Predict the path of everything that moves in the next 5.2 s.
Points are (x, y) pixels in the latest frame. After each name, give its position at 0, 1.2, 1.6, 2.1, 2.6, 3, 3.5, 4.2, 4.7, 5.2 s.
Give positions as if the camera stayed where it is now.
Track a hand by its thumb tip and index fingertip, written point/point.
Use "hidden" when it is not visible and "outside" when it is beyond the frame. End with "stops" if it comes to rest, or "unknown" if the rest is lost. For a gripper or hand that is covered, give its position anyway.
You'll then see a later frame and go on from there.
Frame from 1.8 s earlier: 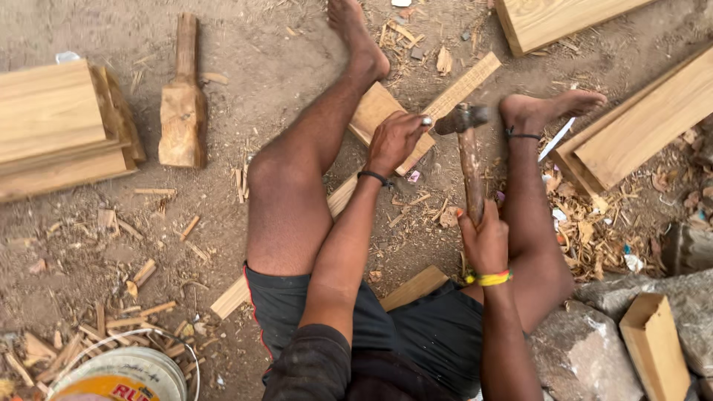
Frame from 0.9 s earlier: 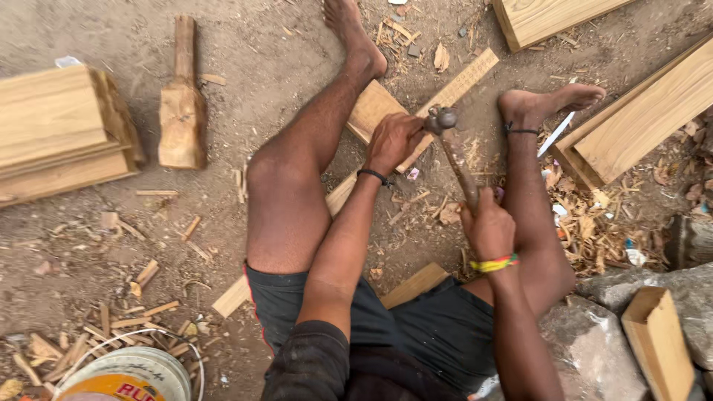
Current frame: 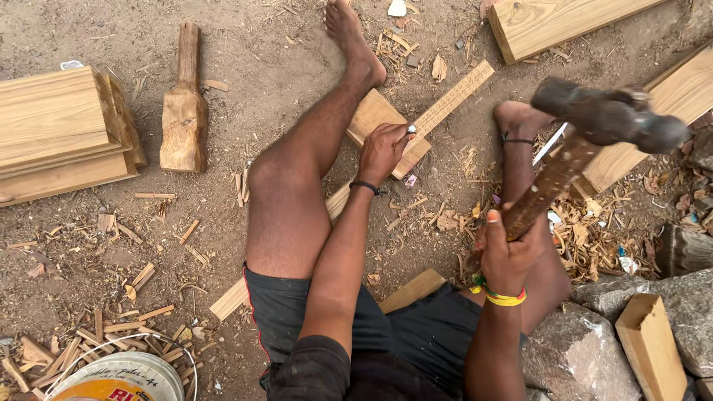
metal hammer with wooden handle: (570, 162) (660, 244) (502, 153) (595, 183) (549, 162) (458, 167) (581, 149) (638, 206) (473, 161) (631, 223)
right hand: (493, 211)/(507, 208) (565, 224)/(578, 217) (473, 191)/(496, 182) (504, 217)/(524, 211) (489, 194)/(505, 199) (447, 215)/(461, 211) (508, 207)/(521, 207) (541, 214)/(553, 204) (448, 210)/(465, 212) (565, 217)/(577, 210)

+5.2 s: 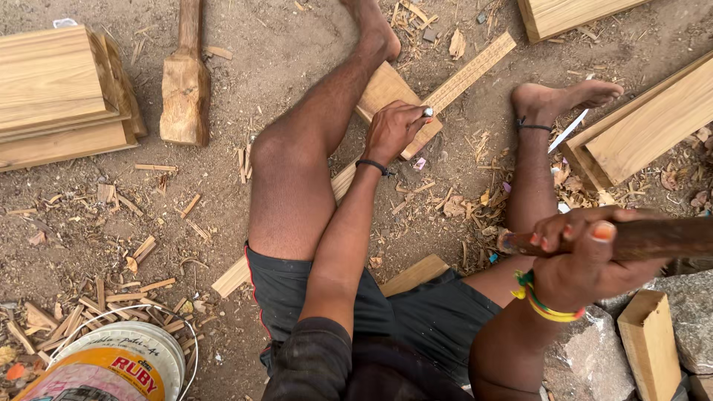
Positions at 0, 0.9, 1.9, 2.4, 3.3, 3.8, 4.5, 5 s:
metal hammer with wooden handle: (674, 238) (665, 223) (639, 172) (459, 152) (673, 232) (479, 154) (451, 157) (448, 191)
small metal chisel: (427, 113) (427, 117) (418, 107) (420, 117) (425, 111) (418, 100) (427, 111) (417, 109)
right hand: (600, 225)/(612, 218) (558, 223)/(567, 216) (542, 215)/(554, 211) (461, 193)/(479, 191) (594, 224)/(606, 211) (460, 210)/(470, 212) (450, 205)/(466, 198) (438, 201)/(432, 209)

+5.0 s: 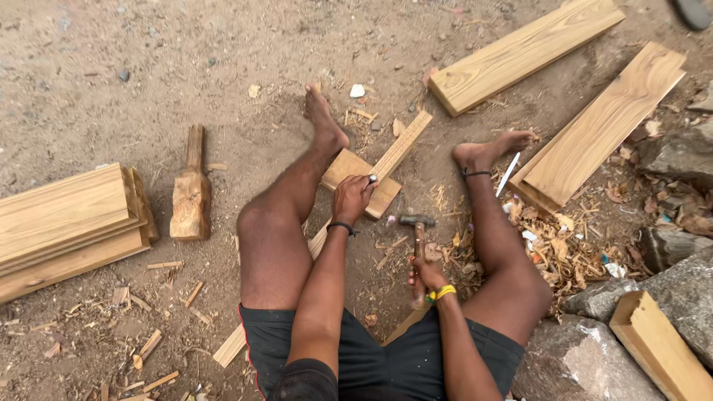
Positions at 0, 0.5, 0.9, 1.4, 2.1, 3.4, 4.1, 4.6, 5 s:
metal hammer with wooden handle: (419, 245) (421, 247) (421, 247) (424, 245) (437, 213) (437, 201) (414, 204) (539, 192) (561, 210)
right hand: (413, 255)/(410, 264) (412, 248)/(407, 263) (410, 248)/(407, 257) (412, 257)/(412, 266) (418, 252)/(427, 252) (425, 248)/(432, 239) (422, 242)/(436, 233) (472, 230)/(479, 224) (489, 235)/(508, 234)

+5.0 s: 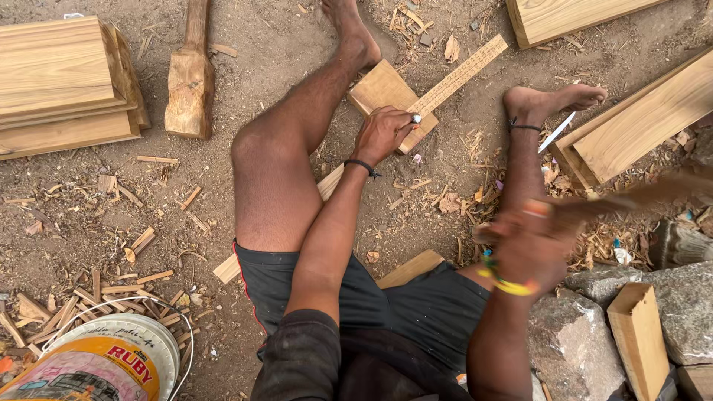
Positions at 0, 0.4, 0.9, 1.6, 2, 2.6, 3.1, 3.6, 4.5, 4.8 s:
metal hammer with wooden handle: (635, 200) (459, 160) (660, 225) (524, 167) (634, 201) (526, 151) (491, 158) (501, 177) (449, 160) (534, 162)
small metal chisel: (416, 119) (395, 108) (407, 123) (408, 116) (412, 125) (409, 122) (415, 130) (395, 116) (402, 125) (403, 125)
left hand: (412, 127)/(412, 122) (401, 120)/(401, 116) (404, 130)/(405, 124) (405, 127)/(406, 122) (409, 131)/(411, 126) (410, 129)/(410, 124) (412, 138)/(413, 132) (395, 124)/(396, 118) (400, 129)/(404, 121) (401, 130)/(403, 126)
right hand: (538, 211)/(556, 212) (449, 206)/(466, 206) (573, 219)/(585, 208) (472, 214)/(487, 213) (532, 195)/(540, 191) (473, 200)/(485, 195) (471, 204)/(485, 198) (470, 228)/(479, 235) (443, 208)/(458, 201) (480, 214)/(493, 210)

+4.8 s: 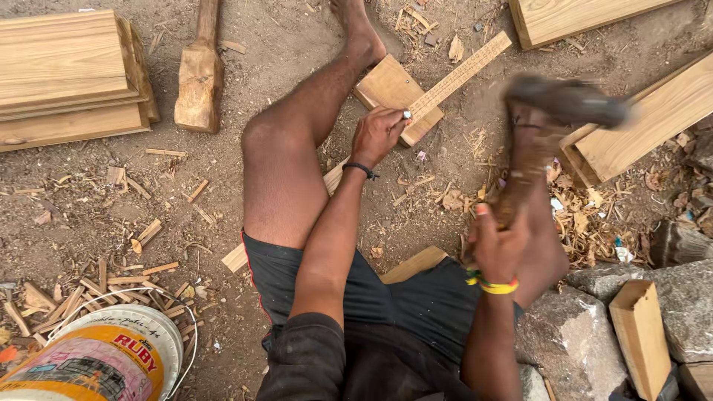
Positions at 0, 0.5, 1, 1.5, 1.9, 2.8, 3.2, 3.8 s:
metal hammer with wooden handle: (537, 154) (627, 202) (512, 156) (562, 156) (462, 166) (646, 220) (519, 131) (625, 202)
right hand: (481, 205)/(494, 201) (557, 198)/(568, 190) (470, 210)/(477, 212) (490, 188)/(507, 180) (448, 211)/(459, 212) (610, 210)/(631, 190) (478, 159)/(495, 151) (554, 201)/(568, 188)

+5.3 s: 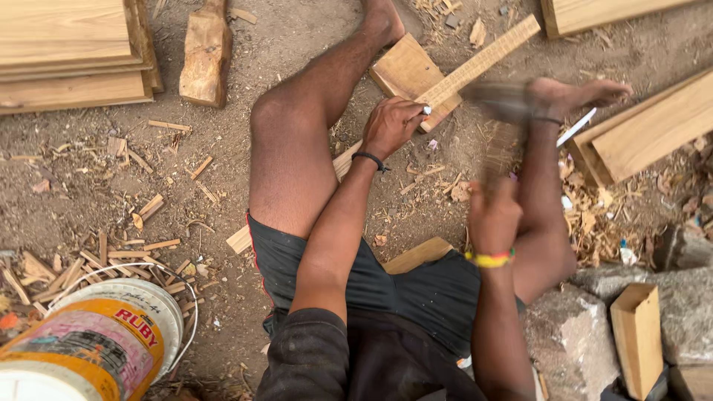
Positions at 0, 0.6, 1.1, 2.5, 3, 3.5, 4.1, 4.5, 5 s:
metal hammer with wooden handle: (501, 145) (672, 228) (448, 146) (596, 149) (622, 169) (460, 180) (463, 143) stops
small metal chisel: (426, 110) (410, 99) (415, 110) (411, 102) (414, 104) (392, 99) hidden hidden hidden
long narrow carved wooden strip: (348, 159) (348, 159) (348, 159) (348, 159) (348, 159) (348, 159) (432, 122) (445, 116) (439, 90)
short rectangular wooden block: (412, 79) (412, 79) (412, 79) (412, 79) (412, 79) (412, 79) (412, 79) (439, 85) (416, 87)
left hand: (420, 118)/(422, 111) (412, 107)/(412, 101) (415, 113)/(418, 105) (410, 109)/(411, 104) (412, 111)/(413, 104) (394, 107)/(393, 99) (403, 132)/(384, 100) (414, 147)/(400, 123) (407, 127)/(389, 99)
right hand: (475, 183)/(490, 189) (590, 217)/(605, 203) (448, 185)/(463, 179) (516, 199)/(518, 196) (507, 185)/(517, 180) (449, 199)/(452, 199) (458, 170)/(474, 164) (436, 135)/(478, 101) (411, 145)/(444, 100)

